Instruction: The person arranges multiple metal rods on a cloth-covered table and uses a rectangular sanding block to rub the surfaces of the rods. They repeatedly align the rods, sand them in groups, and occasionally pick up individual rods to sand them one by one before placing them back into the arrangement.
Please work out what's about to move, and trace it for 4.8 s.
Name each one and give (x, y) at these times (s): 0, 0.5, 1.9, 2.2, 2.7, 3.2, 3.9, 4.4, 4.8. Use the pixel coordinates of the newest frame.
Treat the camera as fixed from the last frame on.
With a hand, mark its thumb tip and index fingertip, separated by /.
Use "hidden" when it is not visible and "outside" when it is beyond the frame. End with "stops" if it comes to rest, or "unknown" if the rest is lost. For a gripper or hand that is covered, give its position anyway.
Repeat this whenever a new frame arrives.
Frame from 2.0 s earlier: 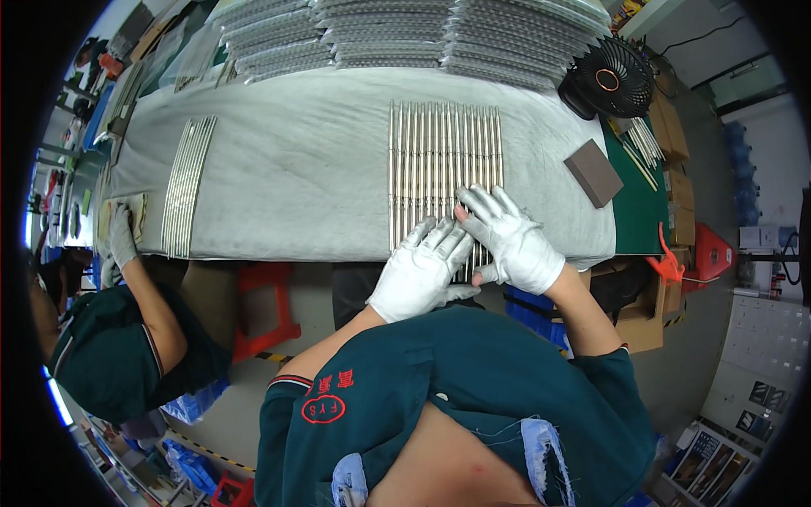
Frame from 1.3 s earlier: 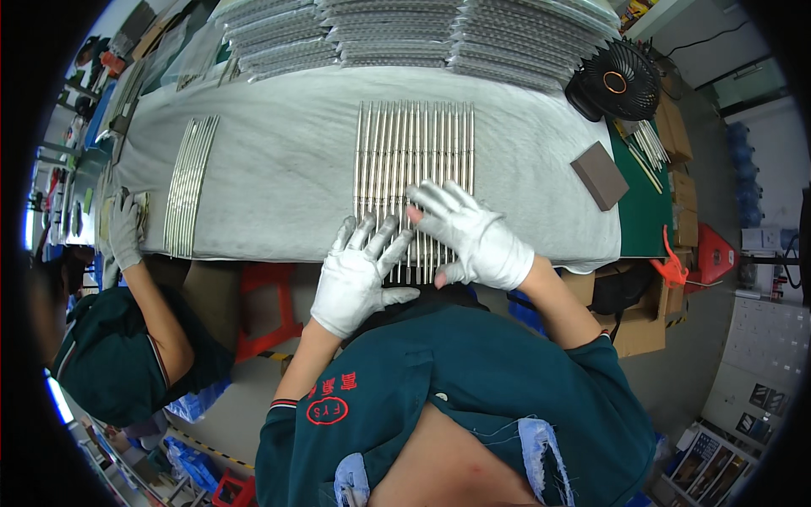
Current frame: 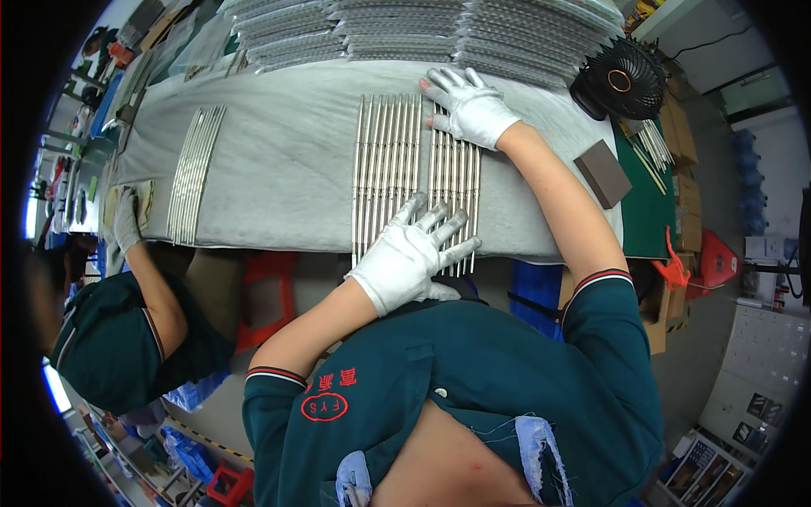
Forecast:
large bunch of metal rods: (416, 177) (416, 178) (415, 179) (414, 177) (392, 178) (405, 180) (393, 182) (417, 186) (397, 185)
left hand: (455, 299)/(475, 237) (473, 304)/(504, 252) (458, 310)/(488, 260) (445, 308)/(476, 259) (421, 296)/(436, 234) (428, 300)/(446, 246) (409, 296)/(424, 254) (437, 297)/(463, 261) (414, 296)/(428, 254)
right hand: (424, 122)/(422, 82) (453, 122)/(451, 85) (438, 122)/(436, 82) (423, 120)/(423, 82) (421, 114)/(415, 76) (372, 116)/(362, 89) (352, 118)/(345, 91) (391, 116)/(381, 89) (357, 118)/(350, 89)

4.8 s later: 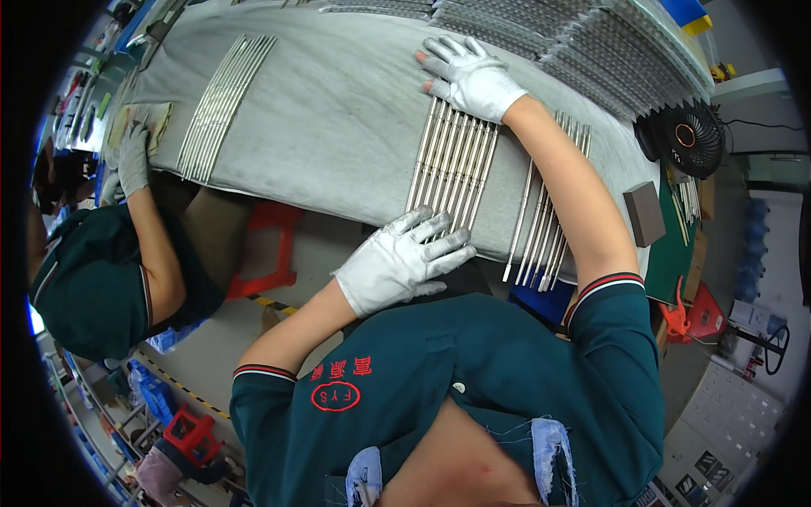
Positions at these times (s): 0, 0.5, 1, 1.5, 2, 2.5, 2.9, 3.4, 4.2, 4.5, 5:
large bunch of metal rods: (454, 169) (474, 164) (449, 158) (445, 155) (453, 155) (479, 165) (481, 182) (485, 166) (483, 158) (473, 166) (506, 174)
left hand: (445, 288)/(471, 248) (477, 294)/(513, 251) (447, 279)/(472, 234) (443, 280)/(471, 237) (438, 277)/(466, 231) (450, 293)/(481, 246) (426, 273)/(443, 215) (468, 291)/(499, 240) (443, 280)/(458, 212) (438, 235)/(426, 162) (498, 270)/(510, 189)
right hand: (424, 86)/(421, 54) (470, 78)/(466, 49) (428, 73)/(426, 42) (423, 75)/(417, 38) (436, 83)/(429, 43) (454, 84)/(443, 50) (407, 86)/(397, 50) (518, 156)/(509, 107) (463, 265)/(441, 208) (440, 223)/(424, 165) (539, 222)/(546, 160)

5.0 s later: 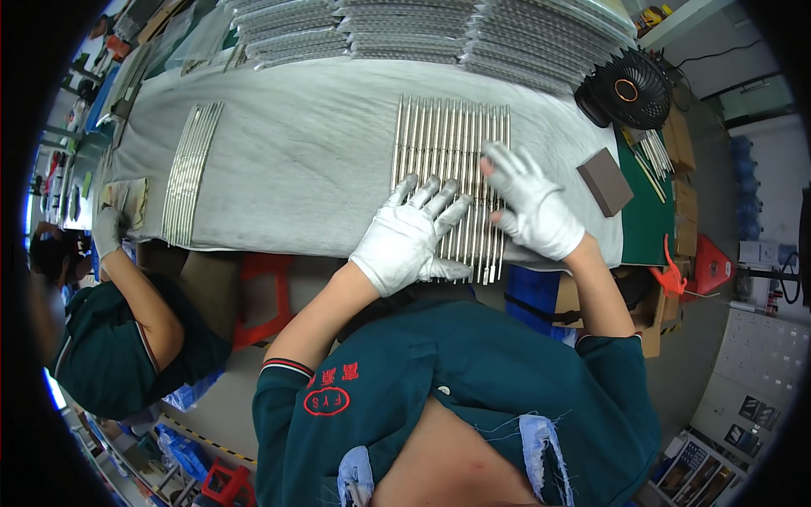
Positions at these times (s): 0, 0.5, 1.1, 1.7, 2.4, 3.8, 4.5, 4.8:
brown sanding block: (606, 183) (603, 180) (492, 84) (436, 60) (410, 71) stops
large bunch of metal rods: (451, 181) (461, 188) (461, 188) (461, 188) (463, 190) stops
left hand: (462, 274)/(458, 194) (394, 214)/(394, 177) stops
right hand: (489, 219)/(485, 158) (604, 210)/(626, 163) (509, 117)/(504, 83) (470, 75)/(455, 52) (478, 111)/(484, 96) (435, 191)/(421, 144) (413, 194)/(398, 146) (420, 187)/(408, 130)

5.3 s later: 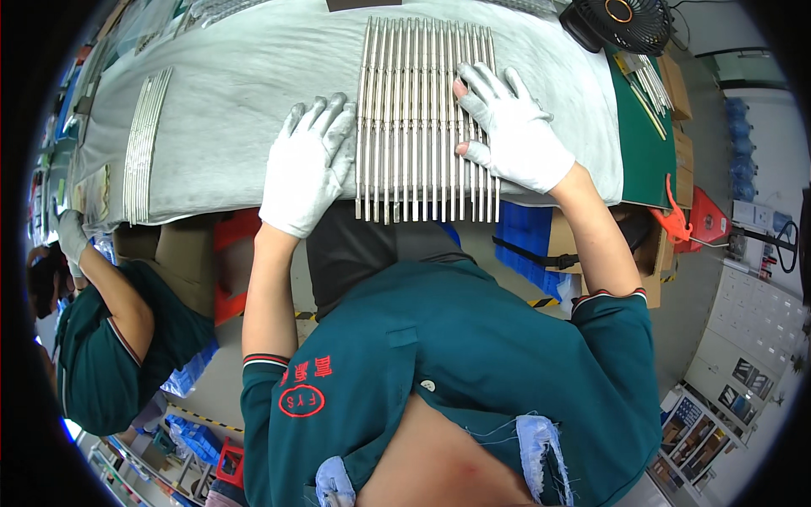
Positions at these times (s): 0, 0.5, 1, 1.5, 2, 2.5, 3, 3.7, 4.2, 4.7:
large bunch of metal rods: (427, 122) (415, 121) (410, 122) (414, 122) (415, 121) (417, 121) (401, 121) (441, 120) stops
right hand: (458, 146)/(456, 83) (515, 147)/(515, 92) (424, 150)/(421, 76) (447, 147)/(446, 84) (452, 149)/(450, 77) (484, 152)/(482, 85) (397, 156)/(390, 76) (434, 153)/(432, 81) unknown

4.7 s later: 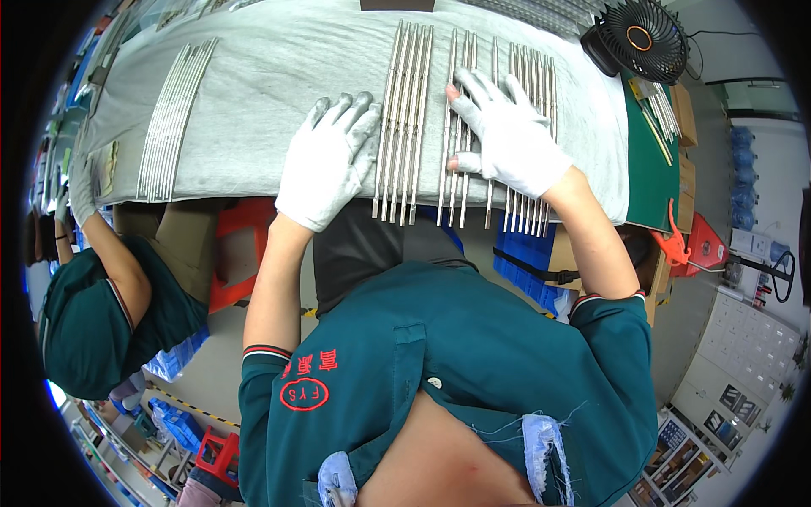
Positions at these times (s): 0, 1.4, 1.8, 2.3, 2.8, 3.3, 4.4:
large bunch of metal rods: (461, 129) (501, 137) (500, 136) (495, 133) (493, 135) (486, 135) (473, 129)
right hand: (446, 161)/(449, 85) (484, 164)/(482, 95) (474, 162)/(474, 96) (380, 149)/(370, 70) (402, 154)/(395, 84) (421, 154)/(412, 86) (448, 151)/(436, 96)

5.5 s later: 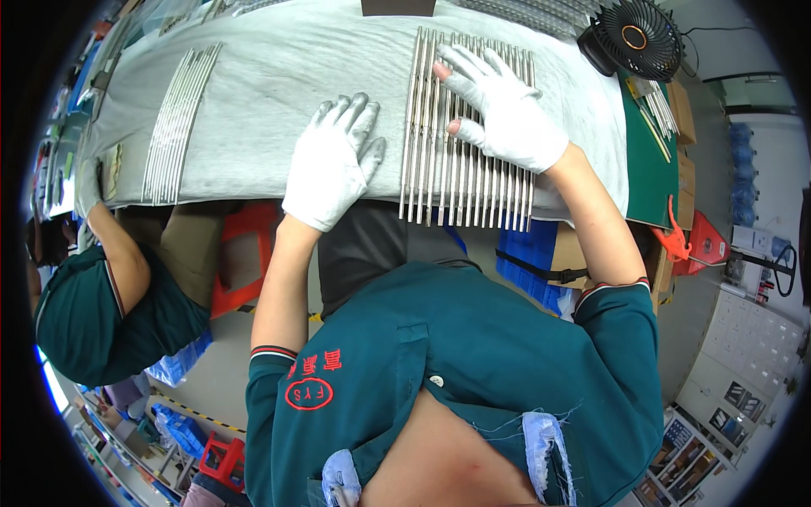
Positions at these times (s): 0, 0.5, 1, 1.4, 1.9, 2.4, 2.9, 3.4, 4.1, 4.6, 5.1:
brown sanding block: (398, 8) (398, 8) (378, 11) (511, 123) (509, 122) (522, 113) (499, 119) (509, 115) (514, 117) (468, 123) (479, 117)
large bunch of metal rods: (469, 129) (469, 129) (469, 129) (470, 133) (495, 138) stops
small bunch of metal rods: hidden hidden hidden (424, 123) (361, 120) stops
single metal rod: hidden hidden hidden hidden (453, 131) (451, 136) (350, 59) (429, 198) stops
left hand: (376, 139)/(375, 103) (374, 245)/(387, 247) (383, 178)/(396, 146) (449, 165)/(456, 118) (425, 249)/(441, 211) (447, 216)/(460, 156) (407, 65)/(418, 104) (427, 200)/(436, 221) (428, 201)/(440, 212) (438, 205)/(441, 208) (438, 205)/(441, 209)
right hand: (442, 131)/(432, 67) (413, 26)/outside (393, 17)/outside (528, 153)/(518, 112) (497, 157)/(513, 95) (511, 145)/(534, 84) (490, 162)/(506, 99) (501, 152)/(525, 88) (503, 167)/(507, 101) (485, 167)/(454, 126) (492, 160)/(454, 116)

